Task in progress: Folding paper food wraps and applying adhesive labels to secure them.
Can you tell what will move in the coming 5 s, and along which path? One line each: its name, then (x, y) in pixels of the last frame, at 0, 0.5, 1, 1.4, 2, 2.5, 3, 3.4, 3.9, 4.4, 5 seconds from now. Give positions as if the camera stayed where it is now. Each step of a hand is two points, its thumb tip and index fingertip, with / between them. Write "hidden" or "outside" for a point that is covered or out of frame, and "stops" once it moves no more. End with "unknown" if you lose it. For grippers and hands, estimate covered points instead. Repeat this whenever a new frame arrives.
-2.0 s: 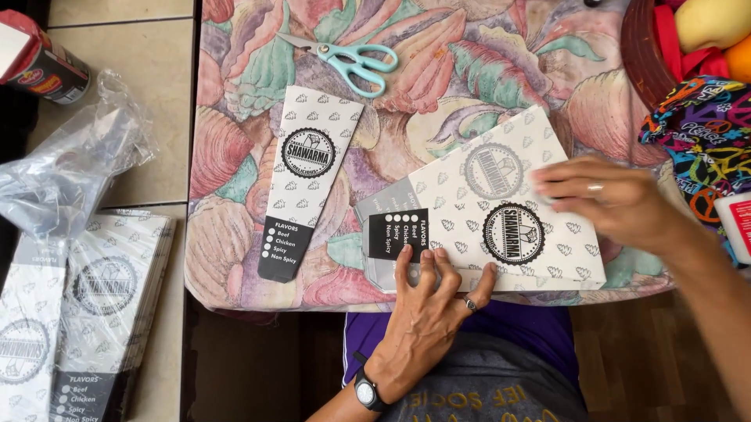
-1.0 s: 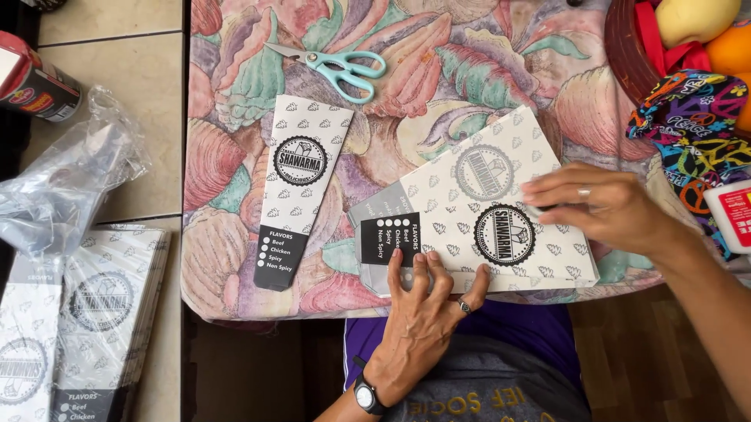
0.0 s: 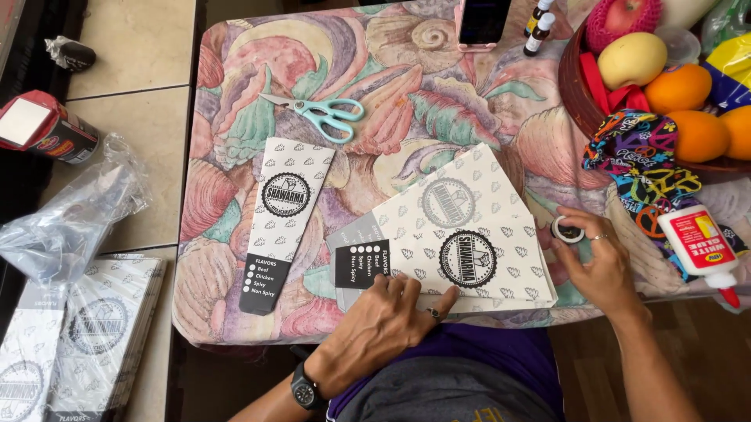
printed shawarma paper wrap: (446, 263) (280, 206) (279, 219) stops
printed shawarma paper wrap: (428, 218) (428, 218) (428, 218) (428, 218) (444, 240) stops
left hand: (411, 298)/(456, 285) (239, 228)/(245, 225) (301, 261)/(261, 238) (306, 254)/(255, 216) (373, 316)/(343, 262) (377, 315)/(348, 268) (377, 315)/(350, 270) (377, 314)/(348, 269) (381, 320)/(358, 282) stops
right hand: (557, 239)/(562, 223) (556, 240)/(562, 223) (535, 270)/(527, 263) (498, 299)/(498, 281) (538, 315)/(545, 264) (530, 311)/(540, 268) (534, 305)/(552, 271) (538, 302)/(556, 281) (485, 307)/(490, 293) (481, 303)/(484, 293) (485, 296)/(483, 288)

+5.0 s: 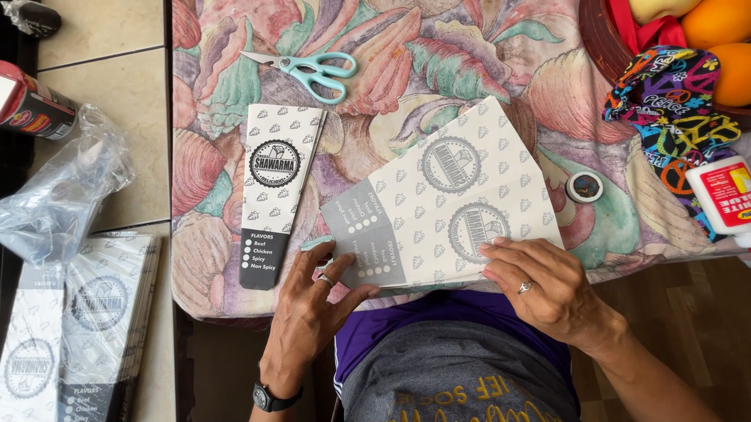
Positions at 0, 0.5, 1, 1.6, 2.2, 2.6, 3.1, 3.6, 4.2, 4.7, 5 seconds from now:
left hand: (374, 291)/(349, 256) (371, 290)/(350, 258) (373, 291)/(347, 257) (373, 289)/(349, 257) (372, 282)/(349, 258) (370, 278)/(351, 259) (394, 289)/(380, 274) (371, 272)/(378, 268) (357, 286)/(352, 282) (357, 273)/(354, 277) (360, 270)/(355, 272)
right hand: (487, 267)/(486, 259) (485, 264)/(485, 261) (488, 263)/(487, 263) (486, 265)/(487, 263) (477, 271)/(484, 265) (473, 270)/(483, 264) (472, 262)/(482, 257) (411, 282)/(416, 270) (410, 274)/(418, 274) (415, 264)/(429, 270) (415, 263)/(425, 267)

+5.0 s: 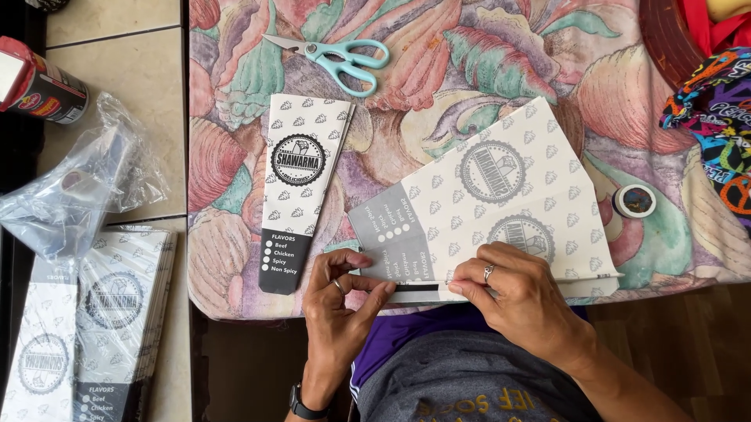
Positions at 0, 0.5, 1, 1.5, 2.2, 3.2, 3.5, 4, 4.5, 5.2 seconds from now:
small round white cap with dark center: (635, 202) (635, 202) (635, 202) (635, 202) (635, 202) (635, 202) (635, 202) (635, 202) (546, 286) (602, 279)
left hand: (391, 282)/(385, 283) (391, 281)/(380, 287) (386, 280)/(357, 280) (405, 319)/(420, 286) (405, 317)/(452, 289) (403, 294)/(497, 285) (397, 293)/(498, 284) (406, 297)/(496, 282) (418, 297)/(496, 282) (417, 300)/(497, 281)
right hand: (451, 278)/(462, 282) (455, 280)/(464, 286) (454, 276)/(462, 286) (480, 279)/(492, 287) (496, 280)/(512, 280) (535, 275)/(562, 279) (557, 275)/(571, 278) (606, 269)/(607, 262) (542, 307)/(550, 289) (596, 294)/(602, 274)

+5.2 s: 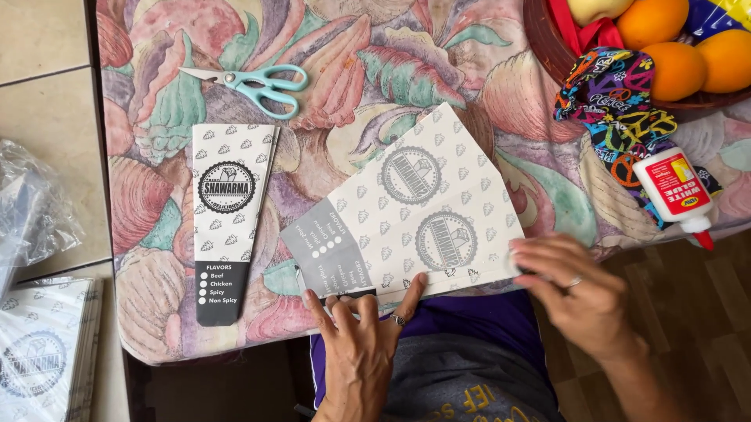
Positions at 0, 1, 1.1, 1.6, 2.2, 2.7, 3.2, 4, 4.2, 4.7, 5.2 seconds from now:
small round white cap with dark center: (516, 264) (413, 292) (390, 289) (361, 290) (344, 294) (360, 289) (262, 272) stops
left hand: (358, 310)/(425, 279) (356, 313)/(370, 287) (360, 309)/(370, 290) (364, 309)/(370, 293) (353, 306)/(348, 299) (364, 307)/(359, 298) (289, 297)/(294, 294) (364, 300)/(361, 319) (399, 322)/(383, 308) (394, 309)/(380, 284) (405, 303)/(383, 278)
right hand: (515, 278)/(515, 259) (405, 308)/(404, 288) (382, 307)/(383, 285) (362, 300)/(357, 264) (414, 291)/(408, 287) (412, 293)/(406, 290) (405, 303)/(400, 285) (405, 276)/(402, 283) (401, 280)/(402, 284) (392, 273)/(389, 269) (382, 156)/(385, 152)

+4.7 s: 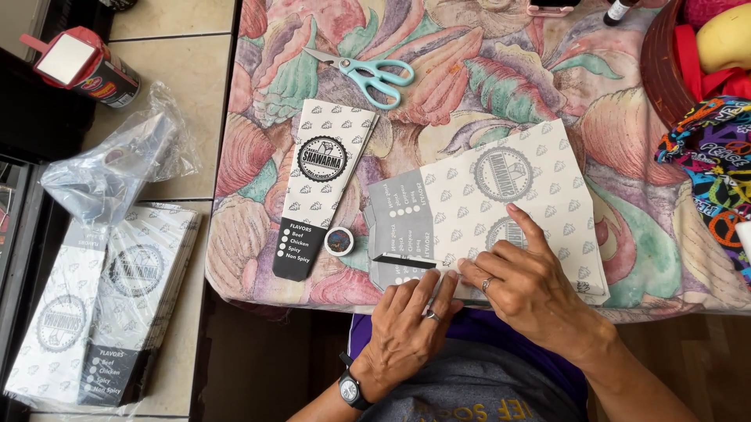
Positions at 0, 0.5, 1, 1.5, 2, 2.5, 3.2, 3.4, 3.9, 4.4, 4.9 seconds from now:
printed shawarma paper wrap: (490, 212) (489, 214) (494, 240) (494, 246) (493, 247) (495, 247) (492, 248) (492, 248) (489, 248) (486, 249) (499, 250)
left hand: (460, 301)/(454, 274) (470, 299)/(454, 270) (466, 298)/(453, 270) (414, 274)/(428, 261) (416, 266)/(427, 261) (423, 266)/(429, 262) (422, 266)/(436, 260) (423, 263)/(427, 266) (441, 280)/(464, 266) (446, 298)/(483, 268) (442, 310)/(482, 290)
right hand: (467, 266)/(464, 262) (469, 159)/(473, 156) (490, 266)/(485, 265) (483, 265)/(481, 264) (544, 281)/(538, 278) (562, 283)/(558, 279) (568, 282)/(559, 279) (567, 278)/(557, 282) (605, 289)/(534, 281) (495, 259)/(491, 248) (356, 224)/(333, 244)

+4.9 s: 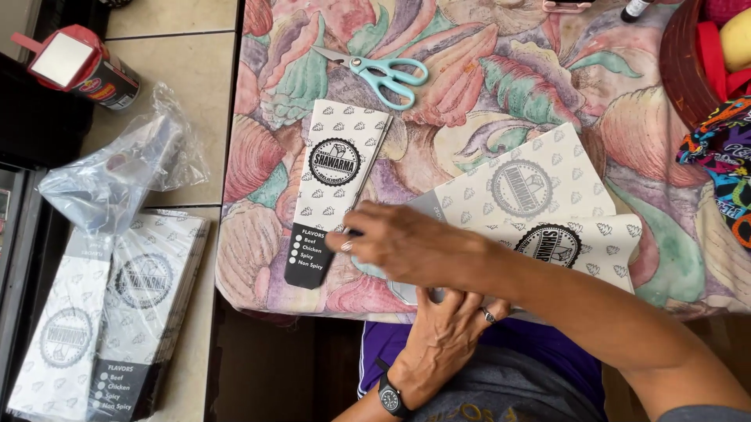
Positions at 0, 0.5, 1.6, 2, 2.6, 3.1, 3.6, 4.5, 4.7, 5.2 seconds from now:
small round white cap with dark center: (350, 237) (449, 228) hidden hidden (604, 278) hidden hidden hidden (638, 214) (651, 218)
left hand: (463, 315)/(506, 294) (463, 304)/(511, 277) (460, 301)/(514, 275) (461, 298)/(513, 275) (459, 296)/(515, 277) (460, 300)/(516, 277) (453, 298)/(512, 275) (506, 310)/(516, 278) (467, 303)/(512, 272) (481, 280)/(547, 278)
right hand: (376, 229)/(352, 251) (455, 241)/(436, 226) (476, 239)/(460, 226) (545, 224)/(526, 215) (602, 301)/(595, 281) (552, 254)/(537, 241) (480, 238)/(465, 229) (522, 236)/(508, 226) (634, 224)/(629, 202) (640, 229)/(646, 199)

